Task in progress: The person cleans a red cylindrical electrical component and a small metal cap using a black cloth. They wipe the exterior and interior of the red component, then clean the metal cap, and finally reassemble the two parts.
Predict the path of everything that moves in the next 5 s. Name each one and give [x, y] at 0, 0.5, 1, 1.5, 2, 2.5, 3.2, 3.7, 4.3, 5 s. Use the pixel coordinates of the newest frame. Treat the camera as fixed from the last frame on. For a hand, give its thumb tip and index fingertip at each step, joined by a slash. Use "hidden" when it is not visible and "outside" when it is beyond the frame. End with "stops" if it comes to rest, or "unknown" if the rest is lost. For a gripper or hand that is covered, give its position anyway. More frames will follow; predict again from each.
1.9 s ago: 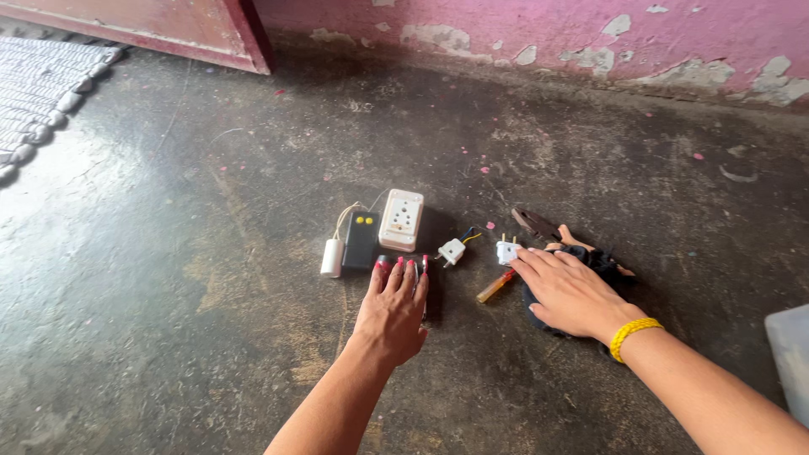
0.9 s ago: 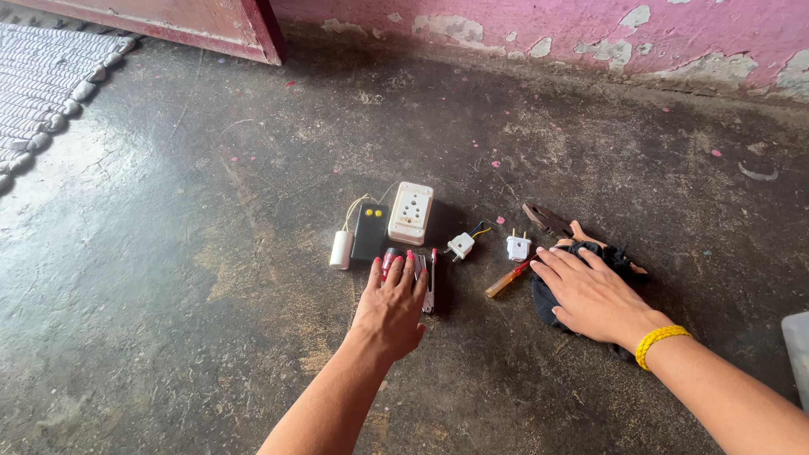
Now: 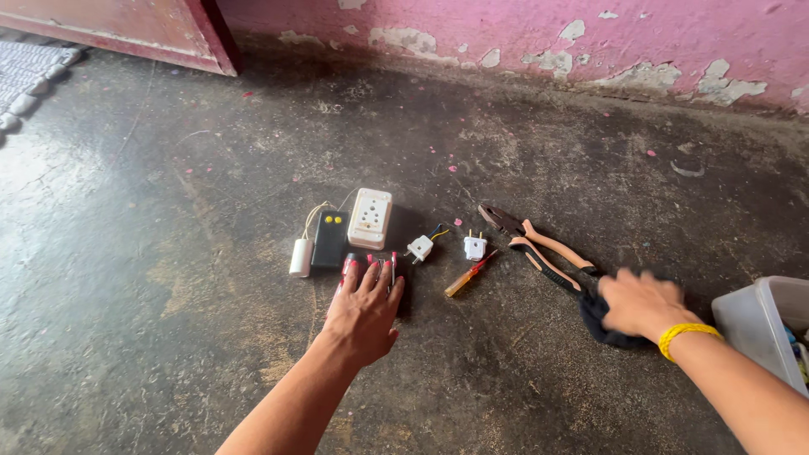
black cloth: [607, 318] [645, 310] stops
red flashlight body: [350, 265] [350, 265] [350, 272] [351, 278] [460, 274] [502, 250] [463, 250] [432, 260] [424, 264] [428, 280]
black ring cap: [353, 258] [353, 258] [353, 260] [353, 263] hidden hidden [480, 231] [456, 247] [450, 247] [483, 277]
clear round lens: hidden hidden hidden hidden hidden hidden hidden [460, 246] [454, 247] [525, 293]
left hand: [395, 334]/[397, 274] [390, 320]/[401, 288] [362, 287]/[361, 272] [345, 308]/[336, 299] [438, 292]/[432, 273] [473, 274]/[476, 232] [490, 272]/[473, 261] [459, 274]/[446, 241] [445, 276]/[440, 240] [443, 299]/[435, 266]
right hand: [608, 323]/[605, 295] [497, 292]/[496, 272] [530, 296]/[533, 279] [521, 302]/[520, 285] [473, 239]/[484, 259] [502, 220]/[499, 250] [473, 226]/[477, 222] [460, 258]/[467, 234] [443, 265]/[446, 226] [503, 293]/[520, 293]

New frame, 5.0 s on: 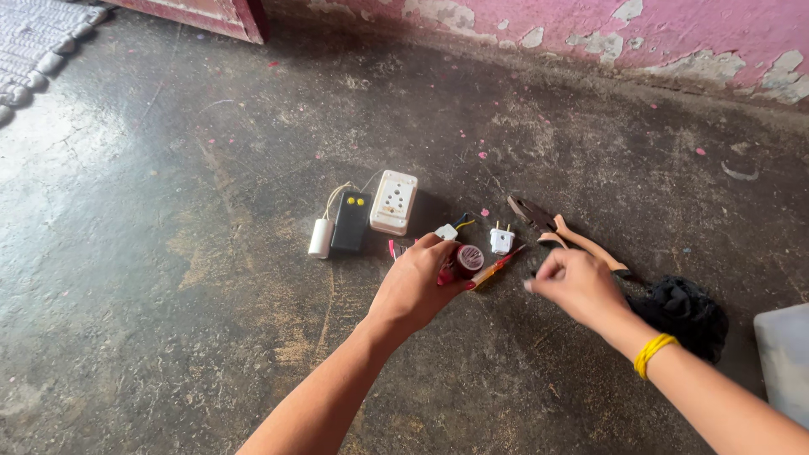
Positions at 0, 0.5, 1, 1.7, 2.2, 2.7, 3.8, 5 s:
black cloth: [680, 316] [680, 316] [680, 316] [680, 316] [680, 316] [680, 316] [633, 321] [638, 327]
red flashlight body: [456, 267] [463, 284] [469, 292] [464, 287] [469, 284] [466, 282] [493, 263] [521, 279]
black ring cap: [512, 264] [526, 280] stops
silver metal reflector cap: [470, 258] [476, 276] [483, 286] [478, 279] [487, 273] [507, 292] [509, 304] [509, 304]
clear round lens: [553, 286] [587, 312] [582, 316] [550, 312] [525, 308] stops
left hand: [467, 286]/[460, 252] [472, 305]/[468, 271] [479, 316]/[472, 282] [477, 309]/[460, 281] [482, 309]/[458, 280] [469, 306]/[456, 280] [499, 286]/[486, 254] [533, 304]/[526, 265]
right hand: [528, 284]/[546, 285] [570, 282]/[574, 274] [574, 319]/[581, 302] [483, 288]/[488, 271] [490, 292]/[493, 282] [516, 307]/[516, 297] [626, 295]/[635, 276] [614, 281]/[617, 285]

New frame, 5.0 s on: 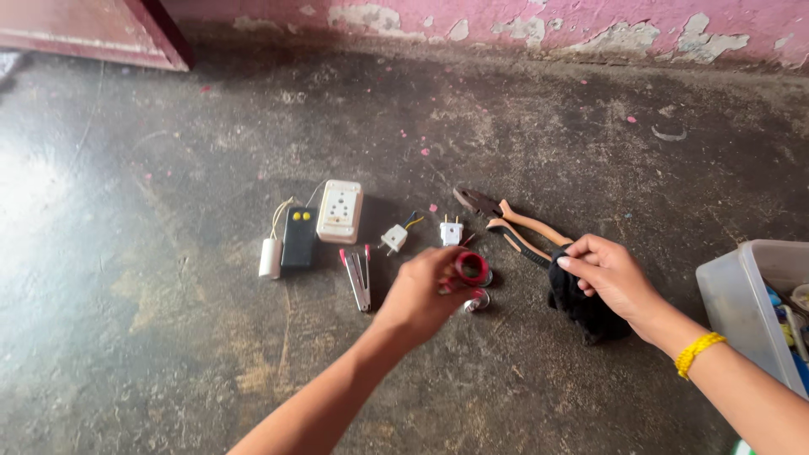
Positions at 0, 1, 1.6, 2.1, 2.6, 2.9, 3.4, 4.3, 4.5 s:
black cloth: [584, 301] [570, 273] [567, 250] [567, 252] [585, 288] [568, 312] [580, 294] [563, 307] [564, 310]
red flashlight body: [466, 270] [538, 273] [540, 274] [548, 276] [546, 274] [544, 272] [548, 268] [544, 276] [544, 276]
left hand: [480, 293]/[471, 256] [544, 295]/[540, 264] [542, 288]/[536, 268] [542, 290]/[544, 270] [549, 293]/[537, 268] [548, 287]/[540, 267] [547, 286]/[540, 263] [539, 292]/[540, 266] [536, 288]/[537, 266]
right hand: [562, 259]/[566, 263] [565, 287]/[553, 270] [559, 281]/[553, 278] [572, 283]/[567, 279] [606, 250]/[596, 239] [566, 290]/[557, 265] [577, 254]/[570, 244] [557, 266]/[565, 258] [553, 273]/[555, 267]

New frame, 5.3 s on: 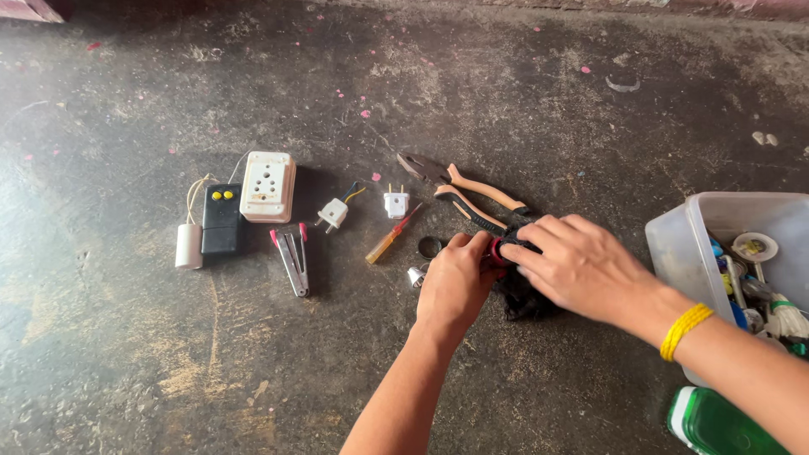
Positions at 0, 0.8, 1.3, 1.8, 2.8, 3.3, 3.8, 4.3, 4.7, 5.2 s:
right hand: [524, 267]/[510, 247] [527, 273]/[521, 262] [530, 249]/[523, 241] [518, 244]/[515, 236] [525, 254]/[518, 226] [501, 264]/[505, 248] [520, 269]/[513, 254] [513, 271]/[524, 256] [523, 272]/[519, 255] [512, 271]/[518, 261]

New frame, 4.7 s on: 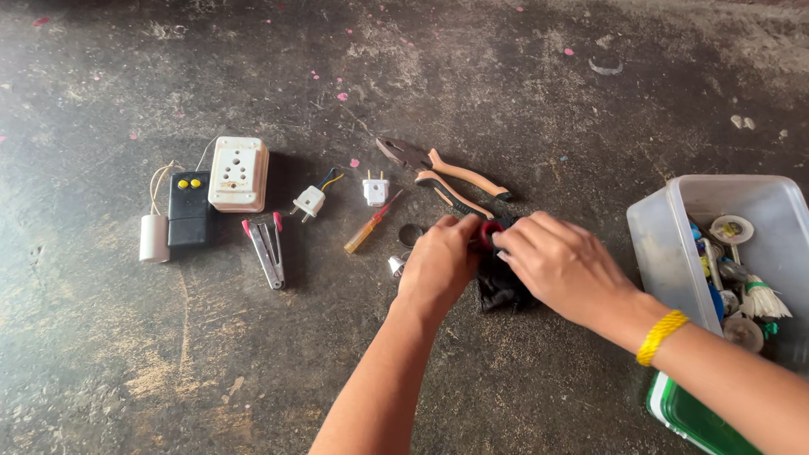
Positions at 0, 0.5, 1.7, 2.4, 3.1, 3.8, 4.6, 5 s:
black cloth: [502, 281] [498, 281] [521, 253] [496, 285] [502, 281] [506, 274] [507, 275] [508, 283]
left hand: [477, 247]/[480, 228] [475, 250]/[480, 231] [486, 261]/[475, 233] [483, 249]/[483, 231] [478, 251]/[480, 226] [484, 251]/[486, 236] [485, 264]/[488, 231] [486, 255]/[479, 228]
right hand: [507, 257]/[503, 240] [496, 257]/[502, 246] [546, 215]/[543, 204] [508, 262]/[508, 240] [500, 241]/[502, 229] [510, 266]/[510, 247] [506, 244]/[506, 214] [507, 225]/[498, 220]

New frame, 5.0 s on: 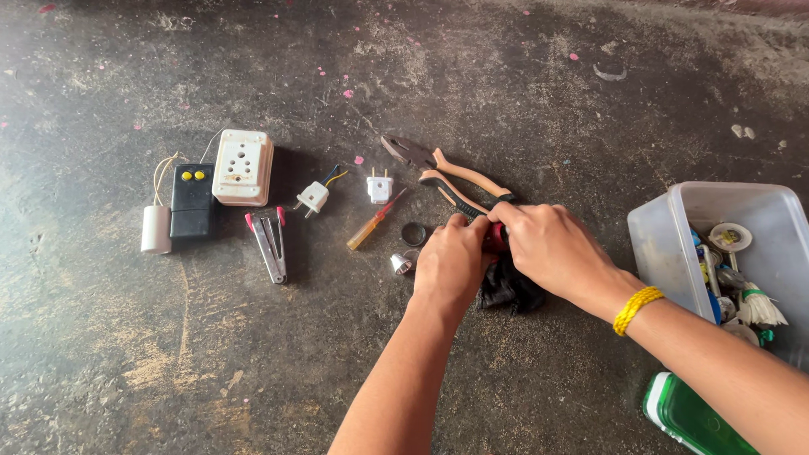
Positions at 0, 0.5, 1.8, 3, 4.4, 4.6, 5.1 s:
black cloth: [511, 283] [522, 251] [536, 231] [517, 248] [531, 273] [527, 255] [515, 256]
red flashlight body: [496, 235] [491, 236] [501, 247] [526, 189] [525, 214] [514, 199] [489, 223]
left hand: [489, 255]/[483, 228] [489, 258]/[479, 227] [518, 273]/[500, 233] [524, 215]/[517, 156] [540, 225]/[526, 226] [505, 222]/[501, 215] [490, 250]/[483, 209]
right hand: [511, 226]/[503, 221] [544, 206]/[542, 191] [567, 198]/[553, 189] [550, 121]/[529, 154] [543, 154]/[539, 186] [577, 122]/[542, 153] [500, 161]/[498, 178]

